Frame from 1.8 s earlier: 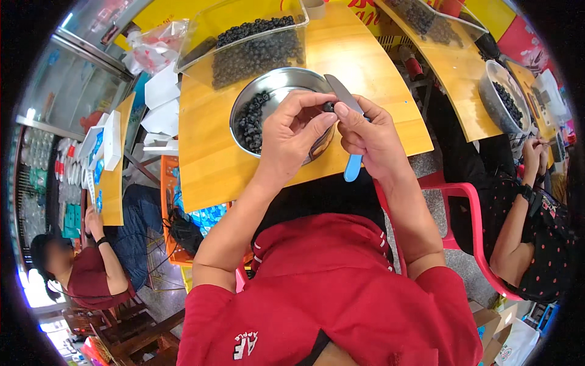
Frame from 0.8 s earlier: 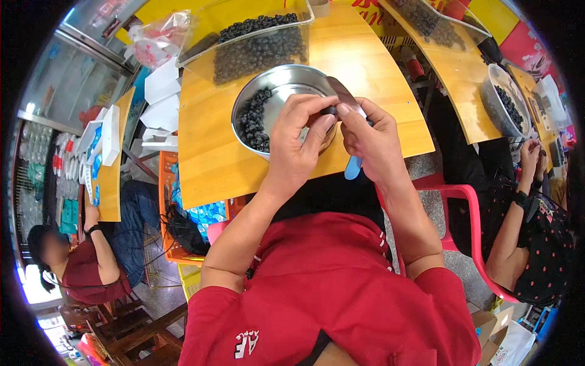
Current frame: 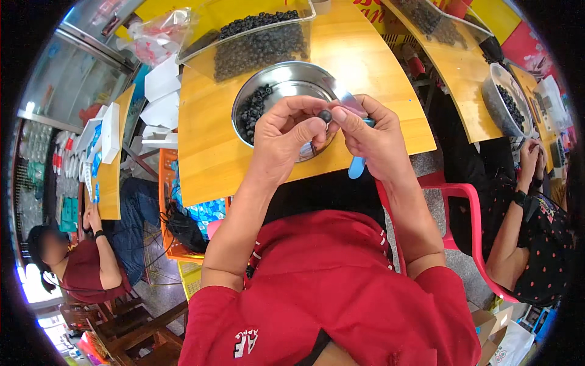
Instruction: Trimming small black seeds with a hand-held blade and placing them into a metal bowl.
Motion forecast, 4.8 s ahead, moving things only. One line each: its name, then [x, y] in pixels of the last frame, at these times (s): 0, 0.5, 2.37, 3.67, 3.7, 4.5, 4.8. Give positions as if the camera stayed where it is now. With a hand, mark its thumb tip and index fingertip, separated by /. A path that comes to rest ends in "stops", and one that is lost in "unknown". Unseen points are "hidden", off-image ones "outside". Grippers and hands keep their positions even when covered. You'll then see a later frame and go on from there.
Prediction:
small knife with blue handle: [364, 118] [353, 128] [367, 106] [370, 107] [370, 107] [359, 116] [354, 117]
small black seed: hidden hidden [311, 108] [326, 108] [326, 108] [324, 120] [315, 107]
left hand: [318, 123]/[322, 104] [321, 128]/[327, 116] [308, 120]/[312, 108] [321, 115]/[327, 100] [321, 115]/[327, 100] [319, 124]/[328, 110] [310, 114]/[315, 99]
right hand: [341, 109]/[333, 104] [341, 120]/[320, 100] [352, 99]/[340, 94] [346, 107]/[342, 95] [344, 108]/[342, 95] [336, 117]/[331, 106] [341, 110]/[328, 99]

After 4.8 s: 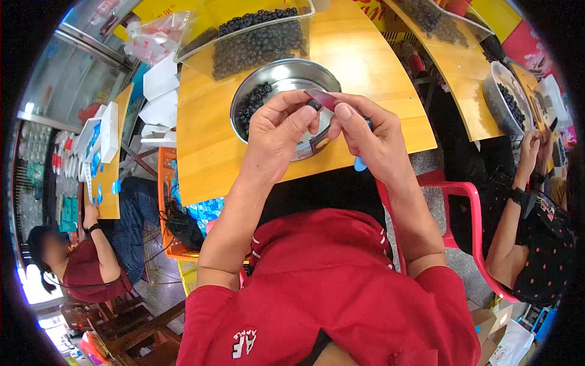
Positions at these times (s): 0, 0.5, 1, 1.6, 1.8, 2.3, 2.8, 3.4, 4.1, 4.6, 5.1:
small knife with blue handle: [354, 115] [354, 113] [351, 115] [350, 115] [349, 116] [363, 103] [366, 105] [361, 110] [355, 118] stops
small black seed: [314, 105] [315, 106] [316, 108] [313, 106] [317, 108] [233, 7] hidden hidden hidden hidden hidden
left hand: [309, 112]/[313, 97] [311, 115]/[312, 96] [311, 116]/[309, 98] [308, 113]/[309, 97] [313, 114]/[313, 99] [235, 19]/[229, 7] [282, 123]/[284, 115] [326, 117]/[329, 102] [311, 108]/[320, 94] [310, 116]/[316, 100] [309, 114]/[318, 97]
right hand: [340, 108]/[327, 97] [341, 110]/[330, 100] [336, 110]/[327, 102] [337, 109]/[325, 103] [335, 110]/[326, 103] [354, 96]/[339, 90] [353, 97]/[341, 99] [340, 107]/[336, 101] [342, 111]/[330, 88] [342, 109]/[326, 92] [342, 110]/[326, 91]

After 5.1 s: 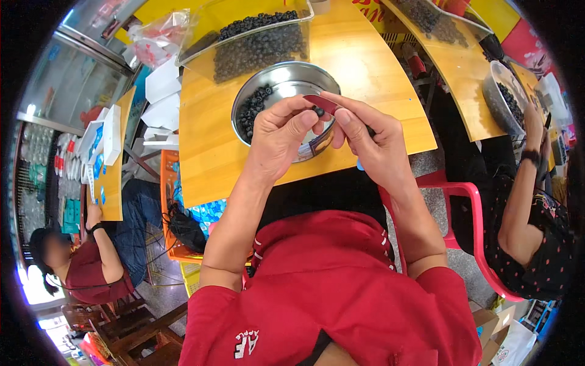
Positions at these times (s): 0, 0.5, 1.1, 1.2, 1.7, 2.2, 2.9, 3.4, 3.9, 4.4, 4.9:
small black seed: [318, 112] [320, 113] [319, 114] [319, 112] [332, 121] [325, 119] [327, 113] [329, 112] [335, 112] [333, 121] [326, 113]
left hand: [309, 116]/[318, 99] [309, 118]/[317, 101] [308, 118]/[319, 104] [308, 118]/[319, 102] [324, 125]/[335, 110] [316, 124]/[332, 112] [316, 121]/[323, 103] [320, 118]/[326, 100] [327, 119]/[333, 99] [331, 131]/[336, 112] [324, 120]/[320, 99]
right hand: [341, 112]/[325, 94] [344, 112]/[326, 97] [342, 112]/[325, 98] [343, 111]/[326, 100] [339, 117]/[331, 100] [342, 116]/[329, 104] [345, 118]/[329, 95] [346, 116]/[332, 89] [350, 116]/[337, 94] [341, 118]/[335, 96] [344, 118]/[330, 99]

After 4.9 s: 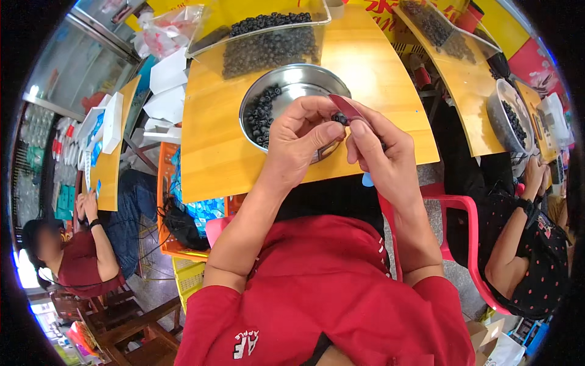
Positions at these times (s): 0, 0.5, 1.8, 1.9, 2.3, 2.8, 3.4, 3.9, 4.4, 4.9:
small knife with blue handle: [367, 129] [368, 132] [367, 126] [367, 123] [374, 118] [371, 119] [371, 119] [374, 123] stops
left hand: [337, 126]/[334, 105] [334, 129]/[331, 109] [334, 128]/[329, 112] [333, 123]/[331, 106] [237, 7]/outside [285, 131]/[284, 128] [300, 132]/[305, 124] [331, 130]/[331, 110] [341, 130]/[342, 111] [337, 135]/[341, 117]
right hand: [357, 126]/[344, 106] [357, 130]/[344, 106] [354, 119]/[339, 105] [355, 118]/[340, 105] [367, 106]/[353, 92] [361, 109]/[345, 99] [360, 109]/[343, 100] [355, 111]/[341, 108] [356, 118]/[352, 109] [356, 121]/[350, 112]

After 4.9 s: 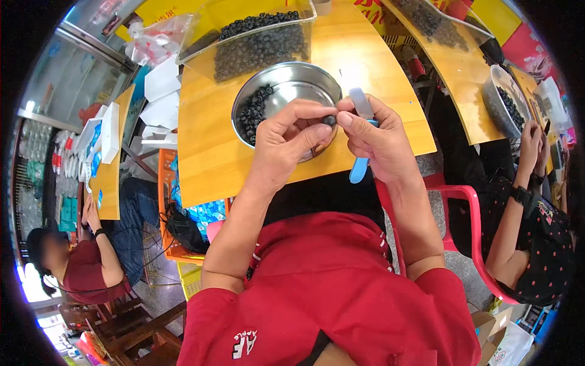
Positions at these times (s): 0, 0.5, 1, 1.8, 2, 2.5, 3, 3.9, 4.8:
small black seed: hidden hidden hidden [317, 113] [322, 114] [335, 118] [333, 118] [326, 114] hidden
left hand: [328, 130]/[331, 112] [323, 128]/[326, 113] [239, 35]/[237, 24] [314, 123]/[316, 108] [331, 125]/[334, 108] [329, 131]/[333, 109] [331, 128]/[334, 107] [321, 120]/[324, 108] [257, 116]/[262, 114]

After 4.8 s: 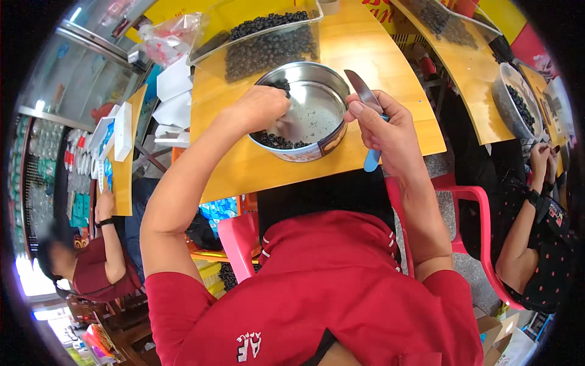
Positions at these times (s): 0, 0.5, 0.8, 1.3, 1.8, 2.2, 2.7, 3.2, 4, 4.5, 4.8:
small knife with blue handle: [378, 112] [379, 111] [365, 119] [369, 115] [372, 116] [373, 115] [372, 116] [371, 117] [359, 128] [364, 124] [367, 114]
small black seed: hidden hidden [329, 114] [338, 112] [338, 118] [339, 121] [341, 117] [337, 113] [331, 115] [328, 117] [321, 93]
left hand: [269, 115]/[274, 113] [284, 120]/[283, 112] [323, 118]/[324, 107] [337, 124]/[337, 105] [333, 129]/[335, 110] [333, 132]/[336, 112] [338, 126]/[341, 108] [339, 123]/[339, 109] [330, 121]/[331, 108] [325, 124]/[328, 111] [313, 96]/[316, 83]
right hand: [355, 103]/[350, 99] [356, 105]/[349, 100] [344, 108]/[336, 105] [347, 109]/[345, 107] [350, 110]/[345, 103] [351, 110]/[345, 102] [350, 108]/[345, 105] [348, 110]/[345, 108] [356, 112]/[340, 102] [350, 119]/[336, 108] [360, 106]/[346, 96]

